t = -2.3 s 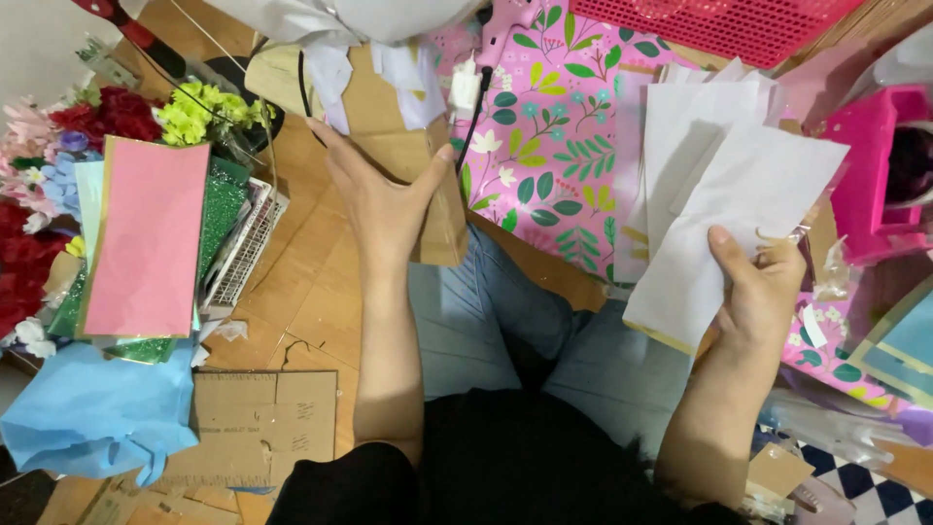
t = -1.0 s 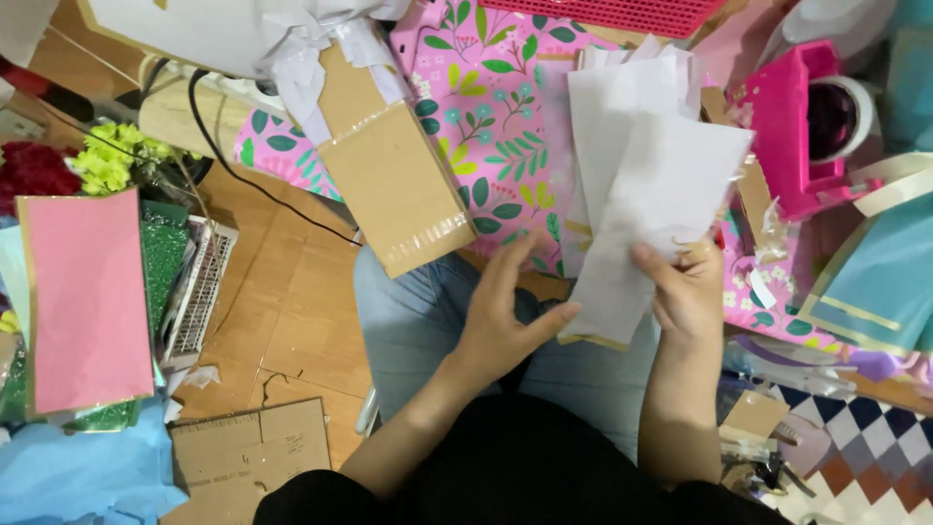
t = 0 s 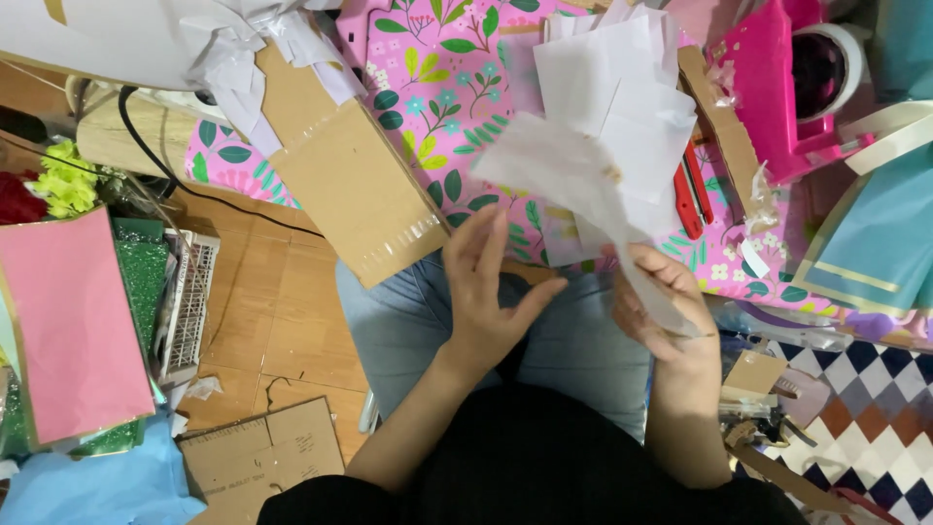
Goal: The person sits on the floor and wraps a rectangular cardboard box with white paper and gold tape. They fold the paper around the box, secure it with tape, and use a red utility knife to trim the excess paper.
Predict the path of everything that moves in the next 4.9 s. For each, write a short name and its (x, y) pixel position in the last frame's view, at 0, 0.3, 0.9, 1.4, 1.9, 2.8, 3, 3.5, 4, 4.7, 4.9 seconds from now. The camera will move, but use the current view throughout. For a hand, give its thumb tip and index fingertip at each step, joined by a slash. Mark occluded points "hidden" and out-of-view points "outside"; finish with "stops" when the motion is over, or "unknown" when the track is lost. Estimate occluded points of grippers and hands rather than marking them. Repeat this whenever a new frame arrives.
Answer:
white paper strip with gold edge: (590, 204) (601, 303) (493, 283) (631, 242) (657, 271) (605, 266) (608, 265) (600, 270) (593, 270) (545, 241) (546, 240)
left hand: (559, 275)/(497, 212) (597, 303)/(599, 298) (636, 320)/(630, 330) (461, 257)/(446, 198) (649, 276)/(649, 202) (673, 222)/(669, 231) (674, 225)/(667, 236) (680, 223)/(666, 236) (679, 229)/(660, 239) (696, 243)/(685, 243) (702, 225)/(695, 229)
right hand: (642, 278)/(621, 250) (629, 305)/(593, 263) (650, 327)/(649, 317) (768, 233)/(773, 235) (735, 227)/(730, 235) (692, 233)/(693, 226) (691, 241)/(690, 234) (687, 253)/(686, 245) (675, 271)/(680, 261) (690, 252)/(702, 252) (694, 249)/(697, 249)

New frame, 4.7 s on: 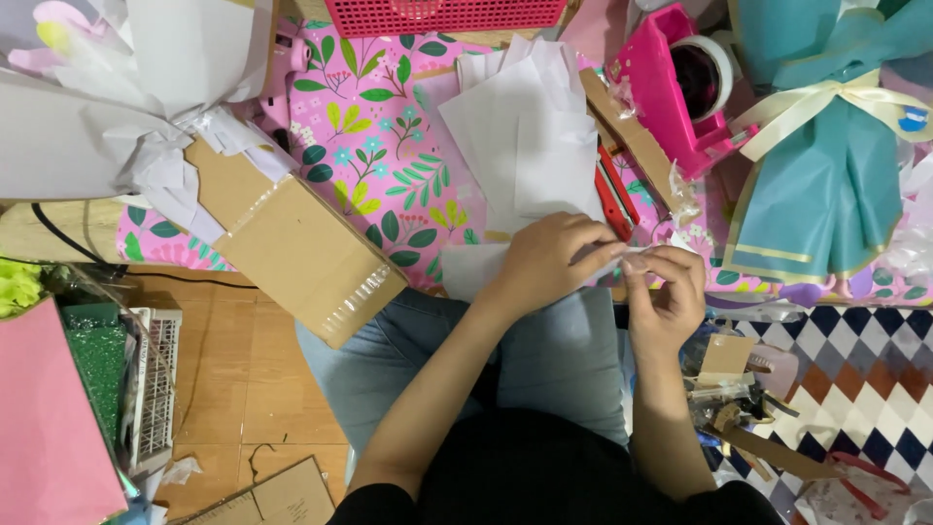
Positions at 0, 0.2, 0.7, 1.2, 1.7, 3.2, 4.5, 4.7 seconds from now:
white paper strip with gold edge: (488, 268) (488, 267) (554, 279) (551, 279) (545, 279) (573, 260) stops
small white paper sheet: (557, 163) (557, 163) (557, 163) (557, 163) (557, 163) (557, 163) (557, 163) (534, 128)
left hand: (622, 250)/(616, 250) (624, 232)/(621, 236) (642, 228)/(631, 235) (628, 221)/(621, 225) (625, 221)/(619, 224) (609, 182)/(615, 191) (594, 175)/(610, 179) (601, 183)/(618, 169)
right hand: (624, 257)/(634, 256) (626, 254)/(628, 254) (626, 251)/(620, 256) (609, 250)/(605, 250) (604, 257)/(597, 258) (670, 210)/(676, 187) (634, 229)/(650, 207) (626, 235)/(653, 194)

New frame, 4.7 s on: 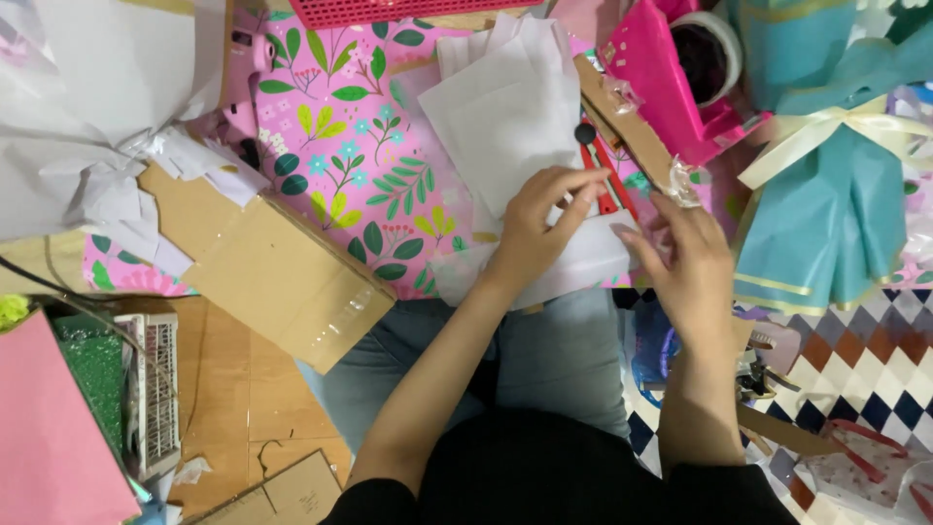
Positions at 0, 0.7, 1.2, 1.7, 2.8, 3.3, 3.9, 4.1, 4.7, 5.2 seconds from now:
white paper strip with gold edge: (561, 268) (562, 265) (559, 272) (559, 269) (629, 281) (495, 216) (496, 227) (511, 220) stops
small white paper sheet: (518, 131) (515, 130) (452, 154) (435, 153) stops
left hand: (592, 191)/(611, 175) (558, 175)/(568, 154) (508, 197)/(502, 161) (493, 200)/(483, 176) (582, 339)/(546, 252) (481, 270)/(468, 252) (497, 228)/(397, 170) (535, 220)/(534, 194) (508, 204)/(517, 180) (503, 204)/(511, 182)
right hand: (622, 239)/(649, 193) (607, 254)/(656, 202) (608, 264)/(624, 259) (656, 251)/(667, 247) (666, 215)/(643, 213) (584, 130)/(501, 135) (551, 239)/(556, 229) (559, 227)/(564, 222) (577, 263)/(578, 259) (596, 309)/(596, 308)

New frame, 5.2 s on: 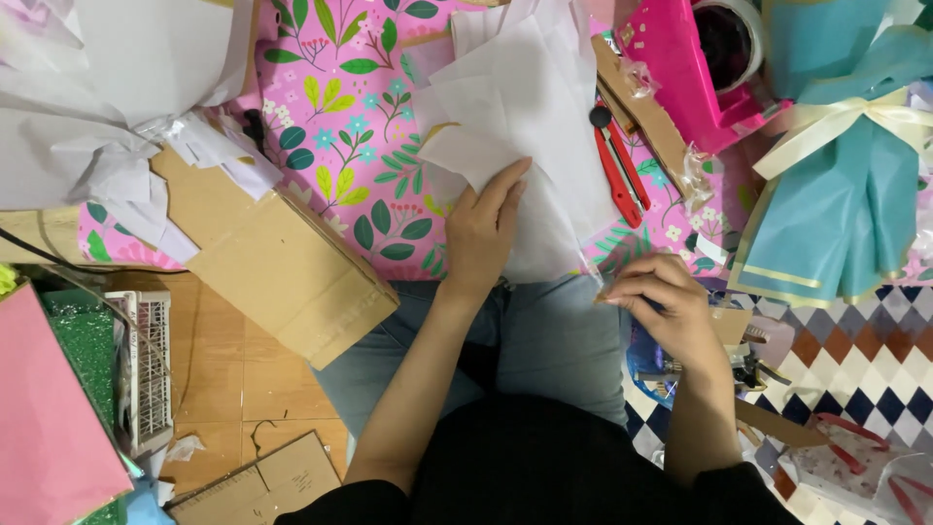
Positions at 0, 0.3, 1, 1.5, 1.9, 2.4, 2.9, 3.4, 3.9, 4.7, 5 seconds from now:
white paper strip with gold edge: (522, 204) (517, 214) (511, 210) (502, 194) (508, 191) (515, 198) (560, 242) (557, 250) (546, 247) (550, 252) (555, 249)
left hand: (517, 185)/(527, 162) (509, 186)/(519, 163) (502, 186)/(511, 163) (498, 191)/(498, 165) (518, 206)/(507, 164) (530, 224)/(522, 181) (570, 269)/(578, 230) (565, 241)/(492, 155) (548, 182)/(537, 185) (558, 194)/(548, 190) (553, 193)/(544, 183)
right hand: (606, 295)/(606, 294) (607, 304)/(604, 305) (622, 344)/(618, 348) (723, 209)/(738, 199) (688, 163)/(703, 179) (699, 172)/(699, 167) (614, 223)/(621, 201) (595, 229)/(600, 221) (573, 223)/(572, 226) (602, 241)/(620, 203) (591, 262)/(601, 233)

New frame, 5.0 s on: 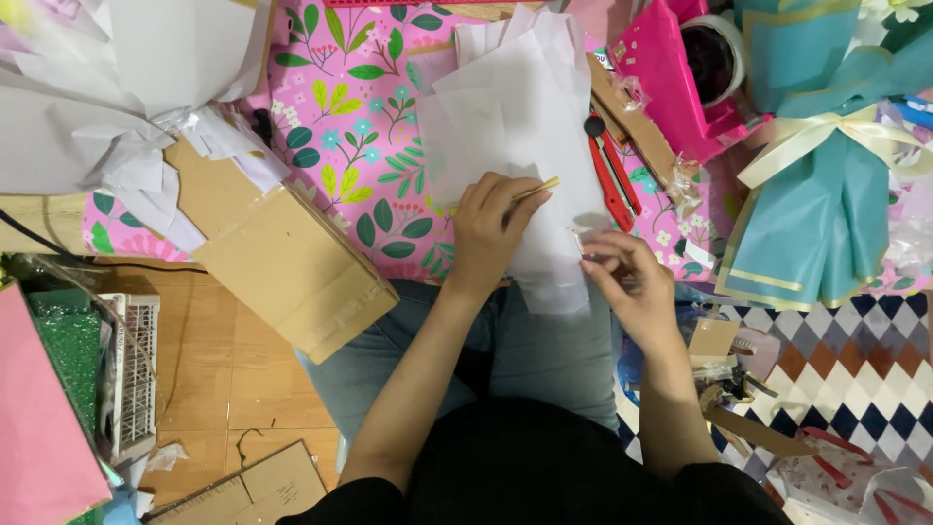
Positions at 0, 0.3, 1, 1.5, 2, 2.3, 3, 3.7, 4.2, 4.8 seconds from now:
white paper strip with gold edge: (551, 248) (547, 244) (563, 243) (566, 224) stops
left hand: (551, 192)/(542, 183) (563, 199)/(548, 174) (573, 272)/(542, 171) (594, 264)/(598, 233) (582, 260)/(589, 256) (579, 259)/(587, 258) (577, 262)/(585, 260) (574, 257)/(576, 264) stops
right hand: (586, 263)/(595, 235) (587, 264)/(580, 262) (608, 264)/(605, 263) (600, 252)/(597, 251) (597, 252)/(599, 253) (594, 251)/(598, 253) (617, 235)/(621, 237) (707, 191)/(706, 201) (751, 170)/(748, 181) (742, 168)/(735, 171)

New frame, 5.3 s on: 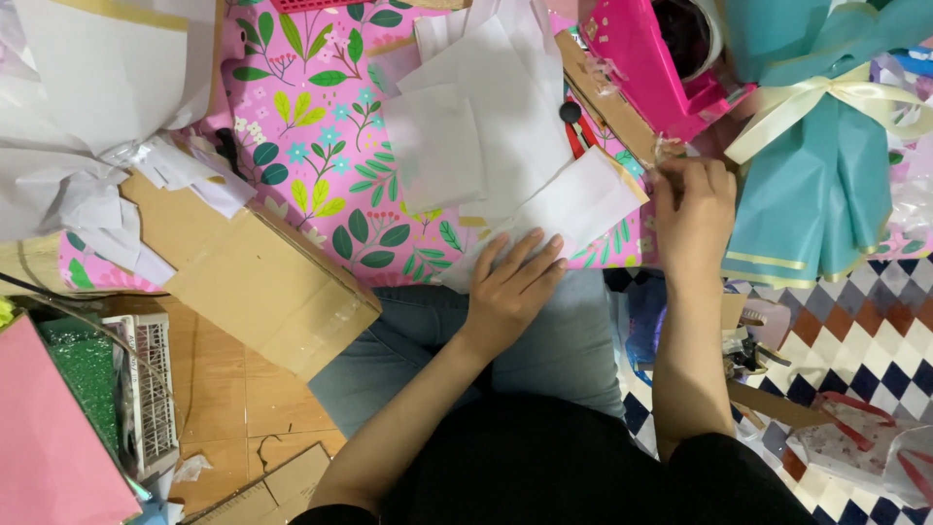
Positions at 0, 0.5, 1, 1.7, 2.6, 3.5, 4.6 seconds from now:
white paper strip with gold edge: (551, 222) (551, 222) (551, 222) (551, 222) (544, 278) (555, 258) (250, 305)
left hand: (562, 265)/(567, 264) (563, 265)/(565, 265) (562, 264)/(567, 264) (558, 265)/(559, 270) (560, 307)/(571, 308) (500, 335)/(461, 248) (211, 359)/(212, 354)
right hand: (660, 177)/(671, 169) (671, 191)/(673, 177) (599, 241)/(613, 238) (673, 170)/(678, 169) (594, 260)/(605, 209) (555, 210)/(544, 175) (300, 272)/(298, 211)

